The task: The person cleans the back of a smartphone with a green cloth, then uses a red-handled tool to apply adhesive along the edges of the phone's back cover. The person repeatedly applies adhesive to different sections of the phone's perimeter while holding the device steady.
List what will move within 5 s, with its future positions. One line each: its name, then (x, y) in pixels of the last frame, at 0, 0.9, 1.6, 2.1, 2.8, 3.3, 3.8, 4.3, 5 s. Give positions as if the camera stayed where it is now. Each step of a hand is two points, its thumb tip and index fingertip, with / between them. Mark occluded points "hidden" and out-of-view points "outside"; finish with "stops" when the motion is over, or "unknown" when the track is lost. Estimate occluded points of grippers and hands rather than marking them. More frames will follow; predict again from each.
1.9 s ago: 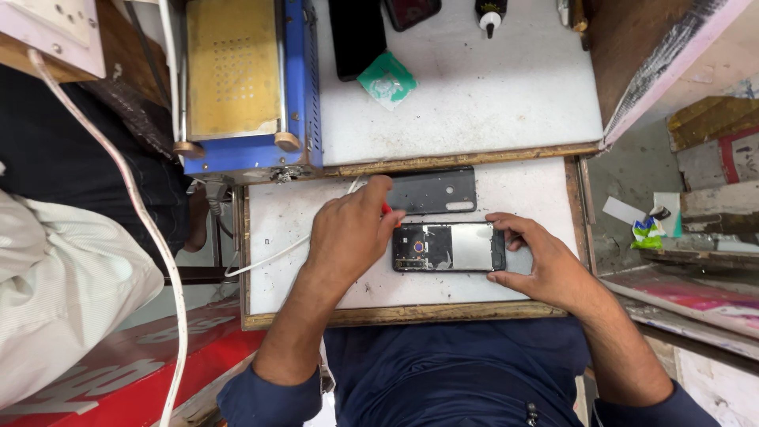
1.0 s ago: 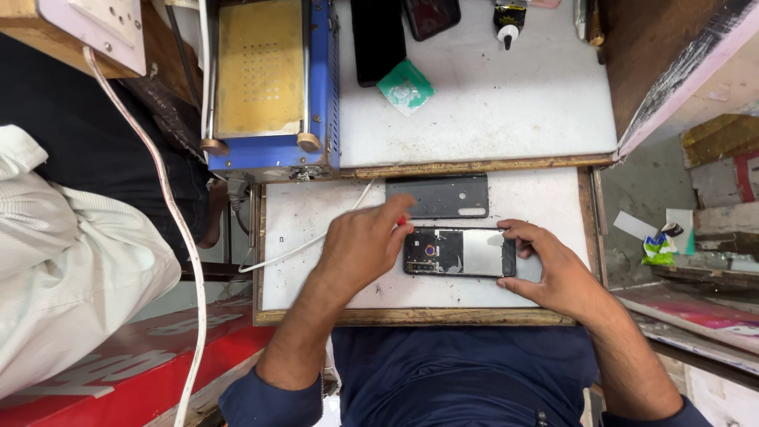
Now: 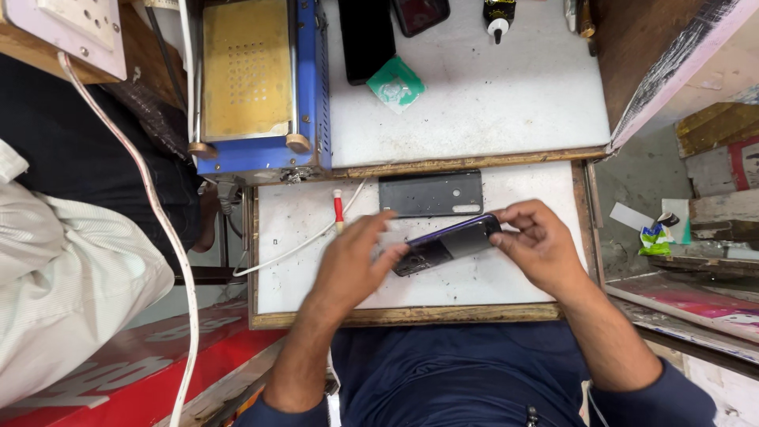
black smartphone with purple frame: (447, 244) (456, 180) (419, 172) (417, 169) (402, 163) (401, 161) (391, 157) (400, 159) (399, 155)
left hand: (403, 247)/(391, 213) (454, 228)/(432, 155) (427, 189)/(403, 145) (435, 191)/(393, 142) (427, 184)/(377, 143) (430, 186)/(371, 144) (420, 178)/(364, 138) (425, 181)/(372, 140) (424, 184)/(363, 141)
right hand: (495, 239)/(502, 218) (531, 190)/(469, 176) (444, 231)/(438, 203) (448, 224)/(440, 203) (440, 213)/(430, 198) (438, 210)/(437, 206) (433, 211)/(431, 203) (434, 210)/(430, 203) (434, 205)/(440, 208)

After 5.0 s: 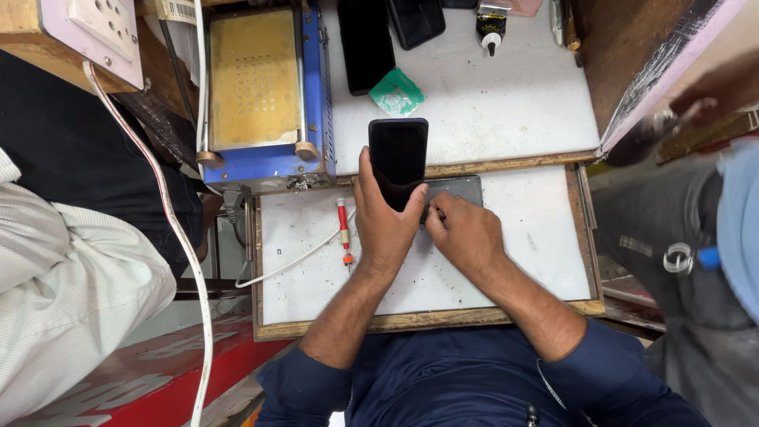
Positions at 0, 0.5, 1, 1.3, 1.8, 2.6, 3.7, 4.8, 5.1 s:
black smartphone with purple frame: (398, 164) (376, 156) (396, 169) (396, 170) (404, 175) (442, 190) (472, 212) (435, 206) (439, 206)
left hand: (424, 190)/(364, 150) (407, 182)/(345, 146) (411, 185)/(377, 147) (419, 188)/(375, 146) (420, 191)/(379, 151) (462, 229)/(414, 163) (457, 230)/(461, 189) (440, 208)/(400, 161) (444, 218)/(413, 165)
right hand: (433, 212)/(439, 214) (449, 202)/(448, 197) (431, 221)/(421, 201) (431, 222)/(422, 204) (438, 215)/(431, 195) (483, 174)/(467, 155) (515, 215)/(494, 187) (484, 248)/(474, 224) (485, 245)/(464, 213)

